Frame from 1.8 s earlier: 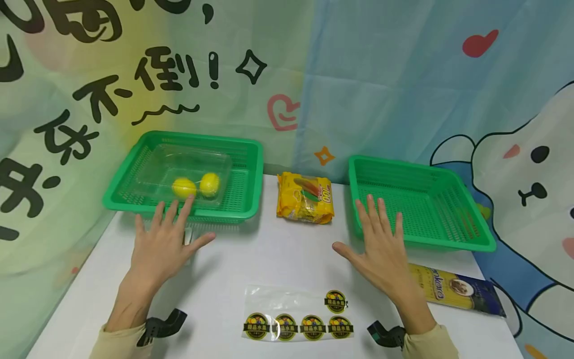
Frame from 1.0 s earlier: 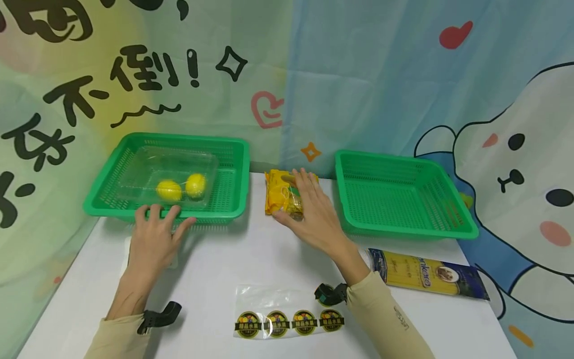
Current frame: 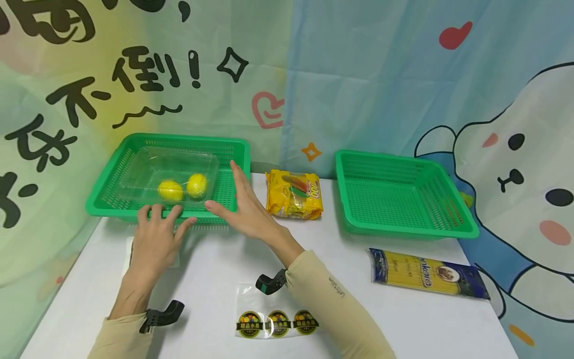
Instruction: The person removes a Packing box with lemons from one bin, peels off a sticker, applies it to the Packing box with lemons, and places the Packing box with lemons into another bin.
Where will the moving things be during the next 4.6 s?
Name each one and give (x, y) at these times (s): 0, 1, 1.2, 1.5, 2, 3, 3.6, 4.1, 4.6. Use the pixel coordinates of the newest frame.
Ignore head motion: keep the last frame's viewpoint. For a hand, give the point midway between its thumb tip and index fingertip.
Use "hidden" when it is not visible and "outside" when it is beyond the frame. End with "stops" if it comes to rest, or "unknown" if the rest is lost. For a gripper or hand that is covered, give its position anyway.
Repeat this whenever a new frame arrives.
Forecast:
right hand: (230, 180) (211, 171) (209, 171) (206, 169) (203, 175) (204, 174) (205, 168) (210, 169) (209, 171)

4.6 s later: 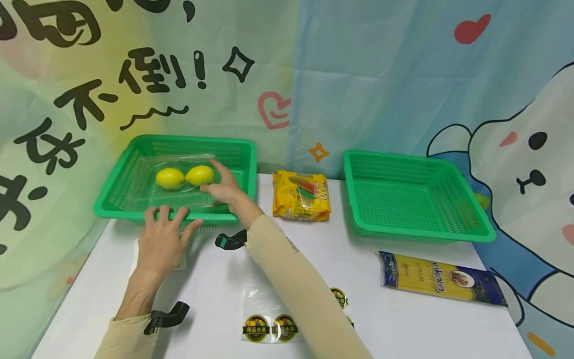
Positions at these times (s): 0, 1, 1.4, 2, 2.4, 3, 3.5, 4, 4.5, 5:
clear plastic box with two lemons: (176, 182) (178, 172) (178, 168) (177, 165) (185, 167) (191, 186) (182, 183) (177, 180) (174, 179) (175, 166)
right hand: (215, 172) (219, 167) (221, 165) (226, 160) (234, 164) (236, 185) (219, 188) (206, 179) (208, 178) (213, 168)

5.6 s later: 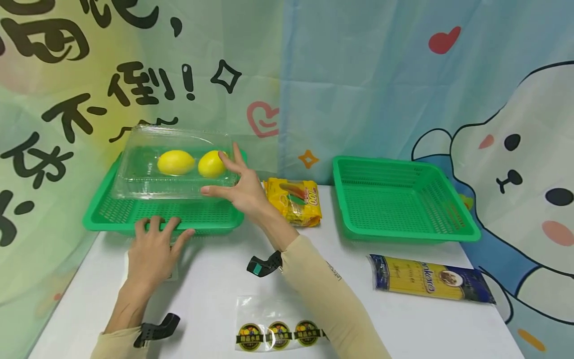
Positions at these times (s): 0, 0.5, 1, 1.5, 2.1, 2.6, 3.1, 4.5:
clear plastic box with two lemons: (175, 164) (195, 166) (236, 177) (270, 196) (293, 218) (298, 239) (297, 247) (294, 251)
right hand: (220, 169) (246, 173) (284, 186) (316, 206) (338, 234) (341, 251) (335, 256) (348, 269)

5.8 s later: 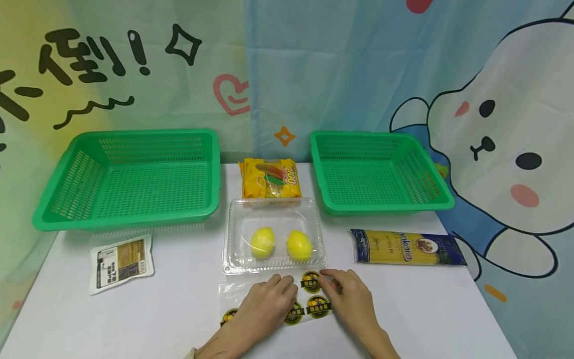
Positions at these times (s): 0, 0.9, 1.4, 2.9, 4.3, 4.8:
round black and gold sticker: (311, 282) (312, 288) (314, 292) (284, 233) (276, 225) (275, 226)
left hand: (300, 290) (300, 287) (303, 289) (281, 232) (280, 228) (258, 238)
right hand: (326, 274) (322, 276) (326, 282) (302, 229) (293, 221) (360, 203)

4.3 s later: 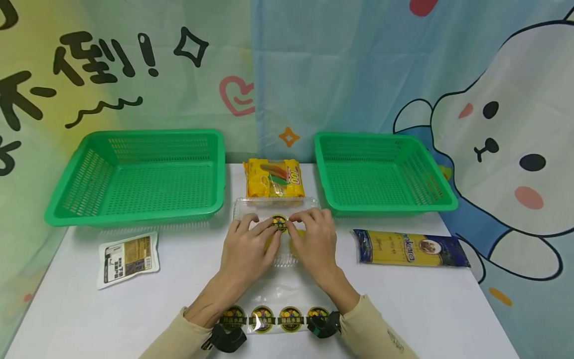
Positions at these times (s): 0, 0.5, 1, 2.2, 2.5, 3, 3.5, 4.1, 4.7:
clear plastic box with two lemons: (279, 233) (279, 233) (279, 233) (282, 228) (285, 225) (285, 209) (320, 184) (348, 170) (375, 162)
round black and gold sticker: (279, 223) (278, 225) (278, 225) (282, 220) (286, 218) (286, 202) (319, 176) (347, 158) (373, 150)
left hand: (283, 226) (262, 236) (260, 239) (273, 243) (274, 242) (273, 228) (306, 201) (336, 181) (365, 169)
right hand: (296, 220) (362, 203) (396, 206) stops

